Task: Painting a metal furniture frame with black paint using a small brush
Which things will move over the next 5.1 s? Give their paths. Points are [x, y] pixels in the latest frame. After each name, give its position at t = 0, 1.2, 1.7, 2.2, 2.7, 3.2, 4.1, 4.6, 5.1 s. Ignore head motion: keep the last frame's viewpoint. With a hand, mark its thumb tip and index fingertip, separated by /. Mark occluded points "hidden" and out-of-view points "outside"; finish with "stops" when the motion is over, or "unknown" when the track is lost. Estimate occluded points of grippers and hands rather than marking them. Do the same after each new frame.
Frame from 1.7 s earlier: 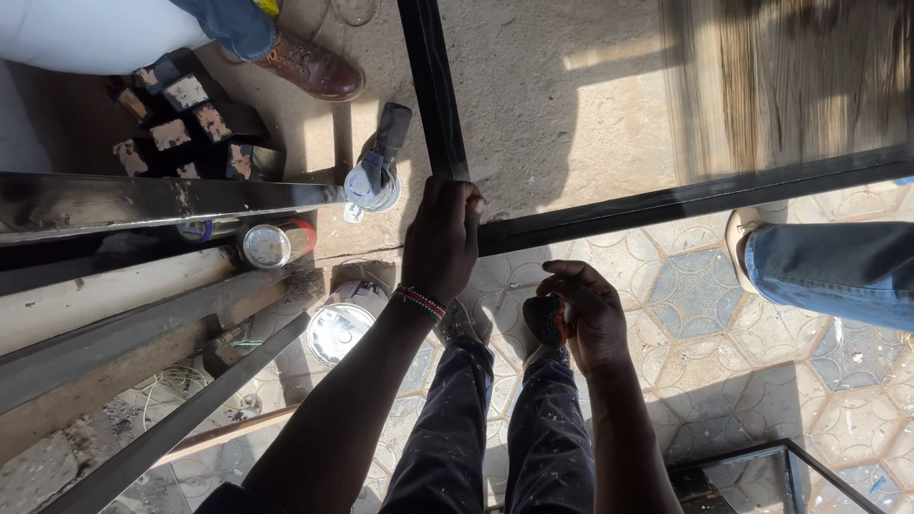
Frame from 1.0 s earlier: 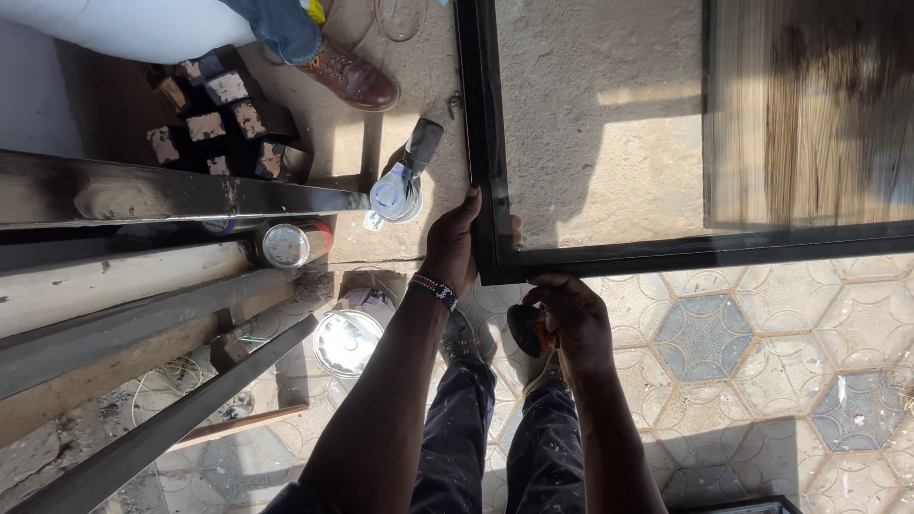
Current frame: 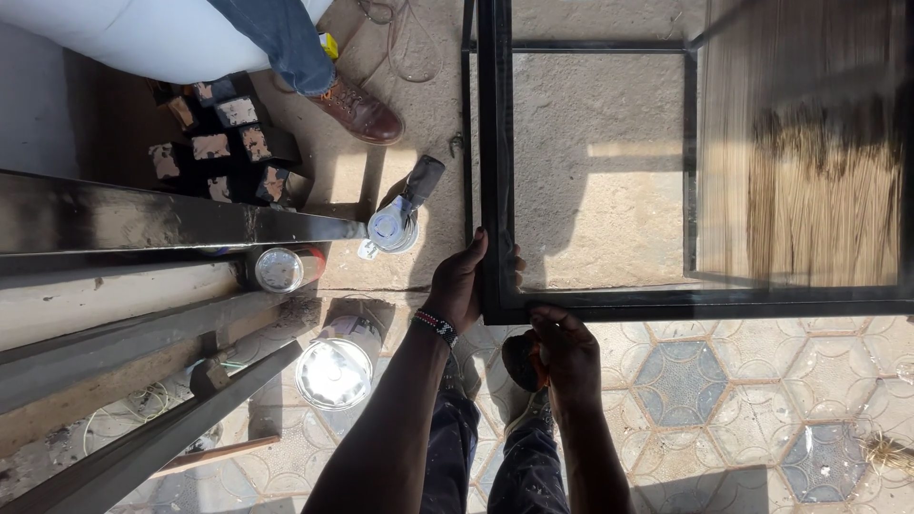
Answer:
black metal table with glass top: [707, 150] [700, 174] [701, 183] [700, 183] [697, 187] [700, 181] [698, 164] stops
orange paint dauber with black tip: [526, 360] [544, 388] [552, 386] [549, 386] [521, 360] [524, 360] [540, 402] [542, 391] [528, 385]
left hand: [489, 234]/[513, 248] [547, 301]/[479, 264] [503, 286]/[477, 259] [529, 311]/[479, 252] [490, 270]/[485, 259] [483, 256]/[495, 270] [527, 338]/[482, 268] [513, 354]/[485, 290] [463, 286]/[470, 269]
right hand: [535, 324]/[533, 311] [556, 352]/[550, 342] [565, 349]/[558, 338] [560, 346]/[555, 337] [539, 319]/[527, 329] [527, 317]/[525, 331] [530, 355]/[528, 350] [541, 361]/[530, 328] [529, 346]/[526, 325]

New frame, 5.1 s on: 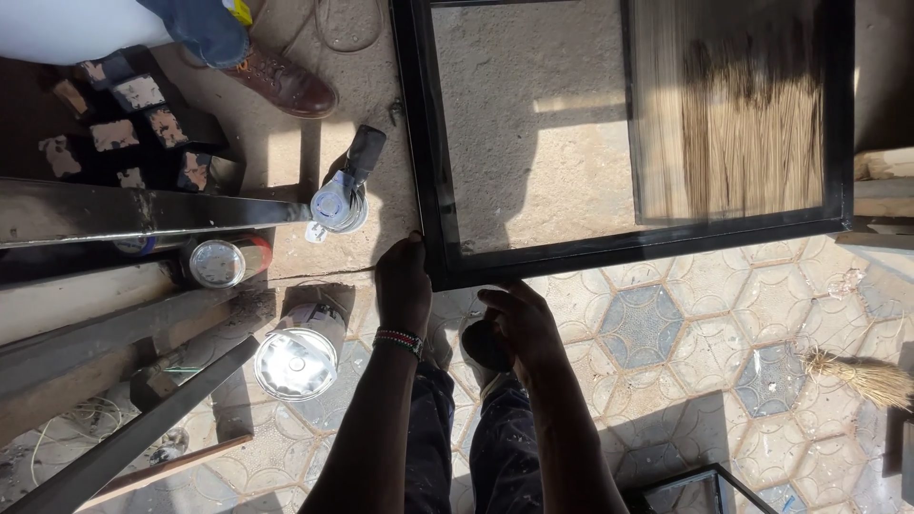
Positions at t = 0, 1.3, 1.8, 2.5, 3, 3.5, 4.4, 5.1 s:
orange paint dauber with black tip: [487, 343] outside [910, 168] [852, 16] [849, 12] [832, 130] hidden [760, 153]
open can of black paint: hidden [763, 39] [763, 39] [763, 39] [774, 47] [758, 145] [742, 151] [742, 151]
left hand: [413, 252]/[419, 234] [879, 313]/[878, 296] [893, 190]/[895, 187] [798, 107]/[764, 111] [802, 42]/[749, 70] [753, 153]/[730, 153] [796, 179]/[758, 169] [771, 192]/[741, 184]
right hand: [483, 304]/[480, 284] outside outside/[905, 184] [835, 36]/[845, 35] [840, 19]/[843, 23] [824, 138]/[829, 140] [721, 151]/[706, 143] [762, 148]/[766, 143]

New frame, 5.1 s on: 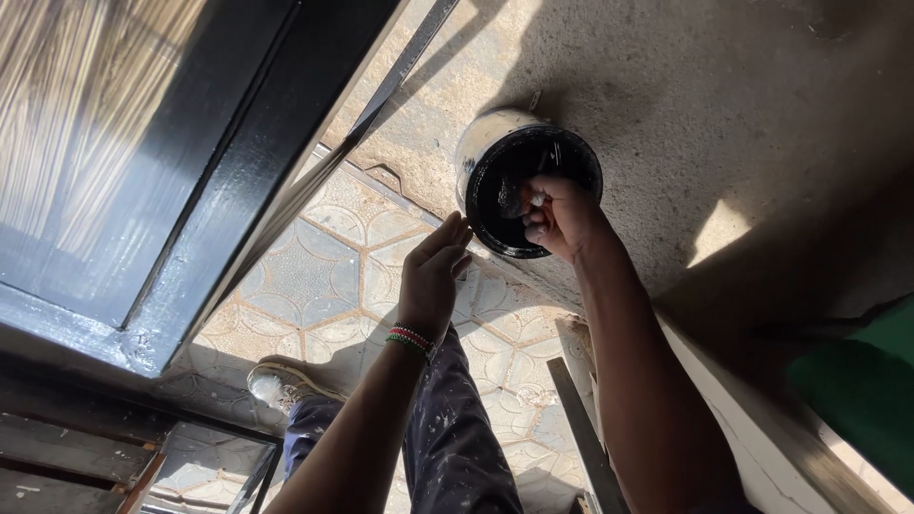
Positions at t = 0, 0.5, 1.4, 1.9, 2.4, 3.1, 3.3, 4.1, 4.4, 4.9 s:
orange paint dauber with black tip: [520, 198] [503, 214] [504, 206] [509, 218] [433, 327] hidden hidden hidden hidden hidden
left hand: [462, 252]/[457, 212] [458, 254]/[456, 214] [463, 263]/[464, 221] [469, 274]/[472, 240] outside unknown
right hand: [527, 195]/[537, 194] [508, 200]/[518, 203] [496, 183]/[515, 194] [511, 200]/[512, 206] [483, 339]/[391, 247] unknown

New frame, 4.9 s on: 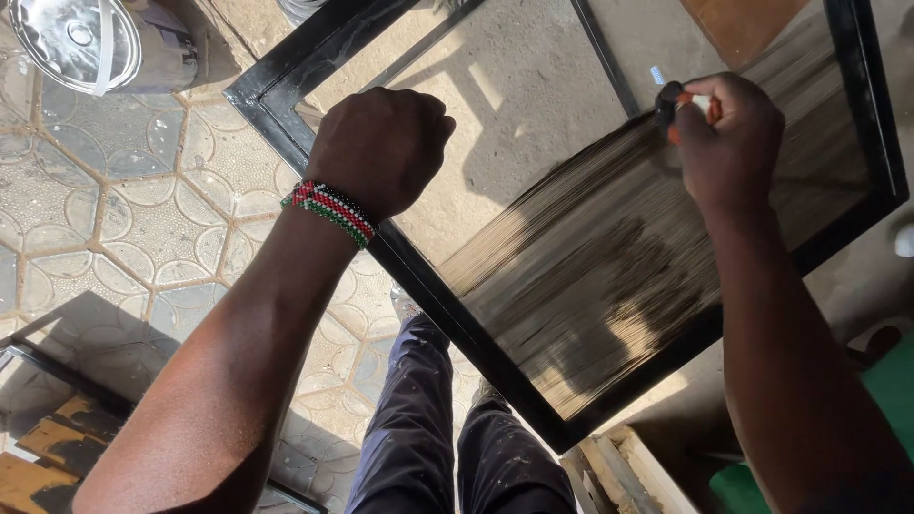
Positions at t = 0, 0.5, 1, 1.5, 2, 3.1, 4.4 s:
orange paint dauber with black tip: [683, 110] [585, 164] [454, 219] [353, 248] [434, 192] [495, 99] [359, 101]
left hand: [447, 122]/[419, 143] [446, 121]/[426, 145] [450, 123]/[430, 145] [378, 66]/[360, 30] [410, 22]/[369, 28] outside/[372, 53] outside/[362, 15]
right hand: [676, 117]/[668, 112] [587, 161]/[584, 151] [465, 211]/[460, 203] [381, 255]/[370, 246] [438, 190]/[436, 181] [486, 103]/[488, 99] [375, 94]/[364, 78]

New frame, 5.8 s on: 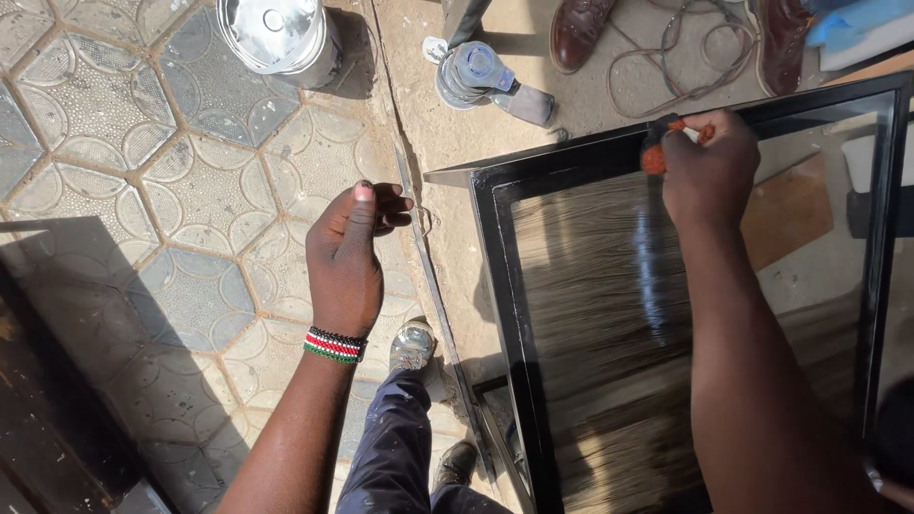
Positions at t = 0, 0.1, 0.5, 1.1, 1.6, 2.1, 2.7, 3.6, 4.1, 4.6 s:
orange paint dauber with black tip: [665, 143] [547, 169] [472, 248] outside outside [548, 456] [536, 445] [536, 460] [536, 469] [538, 471]
left hand: [362, 184]/[398, 193] [356, 198]/[388, 202] [383, 285]/[394, 272] outside outside outside/[540, 500] outside/[528, 503] outside/[528, 500] [527, 507]/[526, 488] [525, 513]/[523, 481]
right hand: [656, 141]/[665, 131] [552, 163]/[555, 154] [475, 249]/[477, 245] outside outside [548, 456]/[548, 448] [538, 446]/[535, 448] [533, 447]/[535, 454] [544, 468]/[548, 475] [544, 468]/[547, 472]

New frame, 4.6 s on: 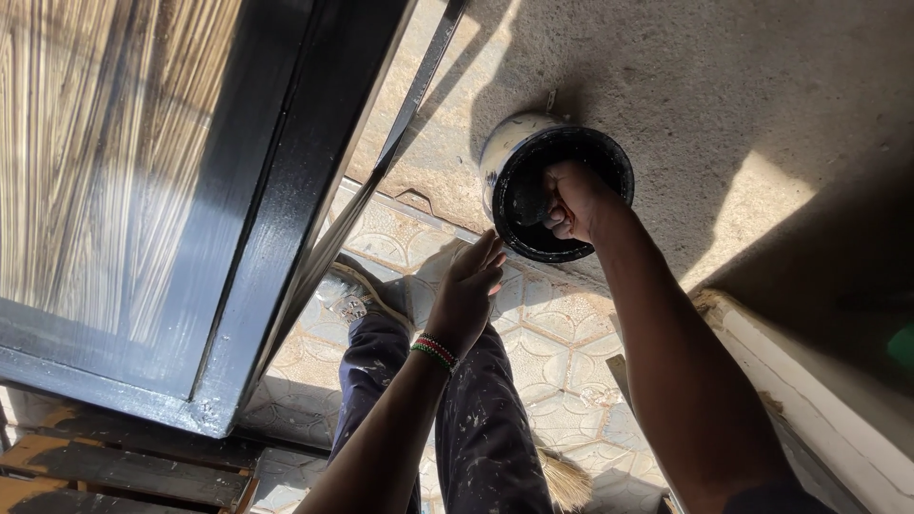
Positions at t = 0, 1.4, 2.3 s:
orange paint dauber with black tip: [534, 201] [689, 115] hidden
left hand: [502, 275]/[495, 232] [559, 230]/[554, 185] unknown
right hand: [541, 191]/[548, 193] [723, 111]/[699, 81] unknown

